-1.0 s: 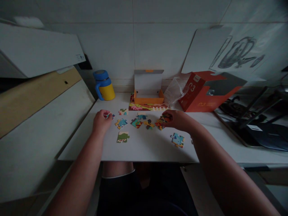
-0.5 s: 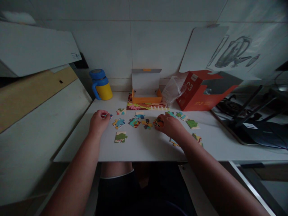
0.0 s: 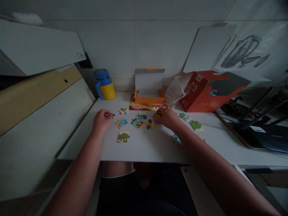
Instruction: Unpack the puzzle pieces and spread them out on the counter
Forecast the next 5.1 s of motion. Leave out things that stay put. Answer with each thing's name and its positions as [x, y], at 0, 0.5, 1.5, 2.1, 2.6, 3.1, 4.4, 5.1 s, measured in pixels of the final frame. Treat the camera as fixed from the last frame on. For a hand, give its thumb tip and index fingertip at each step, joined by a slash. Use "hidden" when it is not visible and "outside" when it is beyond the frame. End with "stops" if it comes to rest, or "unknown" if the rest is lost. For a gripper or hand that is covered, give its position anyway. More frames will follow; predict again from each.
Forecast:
stack of puzzle pieces: [159, 115] [162, 110] [164, 122] [165, 121] [161, 121] [172, 117] [176, 115] [173, 117]
left hand: [111, 114]/[110, 113] [111, 114]/[110, 113] [141, 122]/[141, 120] [151, 117]/[156, 115] [149, 117]/[149, 115] [157, 125]/[159, 123] [161, 121]/[159, 121] [158, 119]/[160, 119]
right hand: [156, 120]/[158, 113] [158, 116]/[160, 108] [161, 126]/[162, 119] [161, 123]/[162, 117] [158, 124]/[158, 116] [167, 121]/[169, 113] [170, 116]/[174, 112] [166, 121]/[169, 113]

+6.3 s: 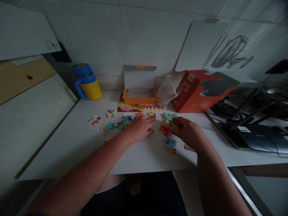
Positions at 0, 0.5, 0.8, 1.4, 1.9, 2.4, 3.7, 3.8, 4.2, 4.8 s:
stack of puzzle pieces: [176, 125] [182, 129] [174, 128] [172, 125] [168, 129] [174, 125] [165, 127] [163, 129] [166, 129] [176, 130]
yellow patterned puzzle piece: hidden hidden hidden hidden [163, 129] [164, 130] [158, 127] [157, 128] [160, 127] [164, 129]
left hand: [152, 132]/[148, 131] [164, 143]/[170, 138] [157, 138]/[157, 134] [154, 135]/[152, 132] [154, 134]/[152, 132] [153, 134]/[152, 132] [154, 133]/[152, 131] [154, 133]/[152, 132] [154, 133]/[152, 132] [159, 138]/[162, 134]
right hand: [168, 127]/[172, 120] [175, 130]/[179, 123] [167, 130]/[169, 123] [165, 130]/[167, 121] [164, 134]/[165, 124] [167, 129]/[170, 121] [161, 130]/[163, 122] [159, 131]/[161, 124] [164, 133]/[164, 124] [171, 133]/[174, 125]

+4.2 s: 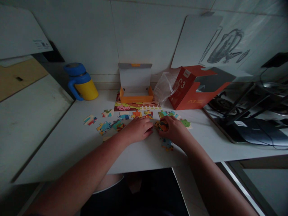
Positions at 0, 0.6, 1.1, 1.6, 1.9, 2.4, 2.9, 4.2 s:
stack of puzzle pieces: [163, 127] [173, 127] [184, 124] [193, 112] [196, 112] [208, 122] [198, 118] [216, 138]
blue and orange puzzle piece: hidden hidden hidden hidden hidden [197, 119] hidden [201, 125]
left hand: [151, 132]/[149, 130] [156, 136]/[160, 132] [153, 130]/[156, 128] [152, 130]/[154, 127] stops
right hand: [161, 131]/[161, 121] [169, 130]/[172, 123] [178, 126]/[181, 120] [187, 113]/[192, 109] [188, 113]/[195, 109] [197, 121]/[205, 118] [192, 119]/[197, 115] [205, 139]/[210, 132]

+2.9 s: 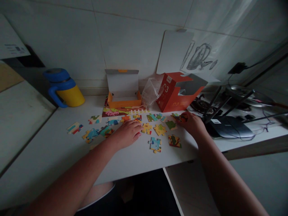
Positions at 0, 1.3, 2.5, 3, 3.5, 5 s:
stack of puzzle pieces: [183, 119] [198, 137] [204, 138] [189, 141] hidden [200, 135]
right hand: [178, 121]/[182, 117] [188, 138]/[193, 131] [197, 138]/[198, 134] [182, 142]/[184, 137] unknown

